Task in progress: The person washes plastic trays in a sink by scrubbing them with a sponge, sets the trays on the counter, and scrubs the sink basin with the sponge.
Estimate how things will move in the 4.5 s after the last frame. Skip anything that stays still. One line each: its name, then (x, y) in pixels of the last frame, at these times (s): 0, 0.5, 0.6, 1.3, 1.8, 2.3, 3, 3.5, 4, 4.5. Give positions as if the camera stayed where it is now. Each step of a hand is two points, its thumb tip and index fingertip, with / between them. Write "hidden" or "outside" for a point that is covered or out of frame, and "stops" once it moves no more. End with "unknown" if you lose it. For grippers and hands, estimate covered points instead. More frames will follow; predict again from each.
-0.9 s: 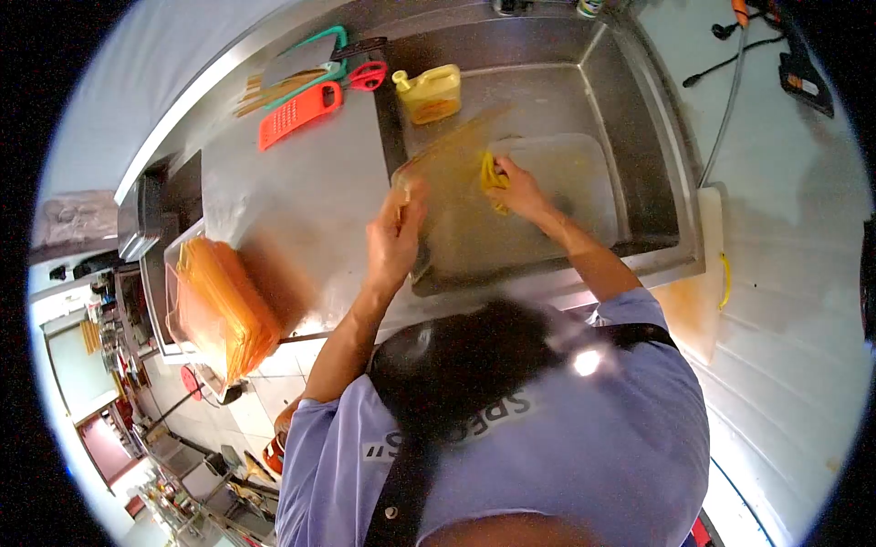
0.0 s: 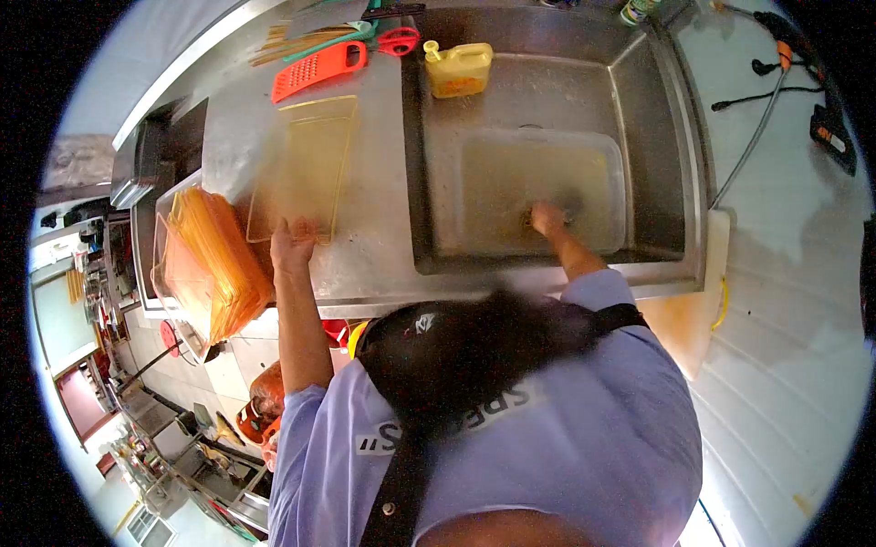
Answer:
yellow cloth: (524, 197) (529, 211) (515, 200) (515, 180) (519, 188) (455, 149) (377, 111) (374, 118) stops
dark scouring sponge: hidden hidden hidden hidden hidden hidden (565, 199) (564, 159) (566, 239) (450, 142)
left hand: (285, 219)/(291, 209) (285, 211)/(280, 201) (313, 199)/(308, 188) (495, 150)/(532, 169) (532, 211)/(528, 206) (491, 217)/(486, 208) (406, 125)/(378, 122) (382, 186)/(368, 167) (350, 244)/(350, 232) (345, 247)/(347, 235)
right hand: (534, 218)/(531, 213) (530, 202)/(529, 197) (522, 193)/(520, 193) (518, 145)/(493, 135) (509, 145)/(496, 148) (508, 166)/(500, 167) (545, 211)/(553, 196) (579, 168)/(570, 156) (573, 232)/(565, 233) (464, 150)/(459, 139)

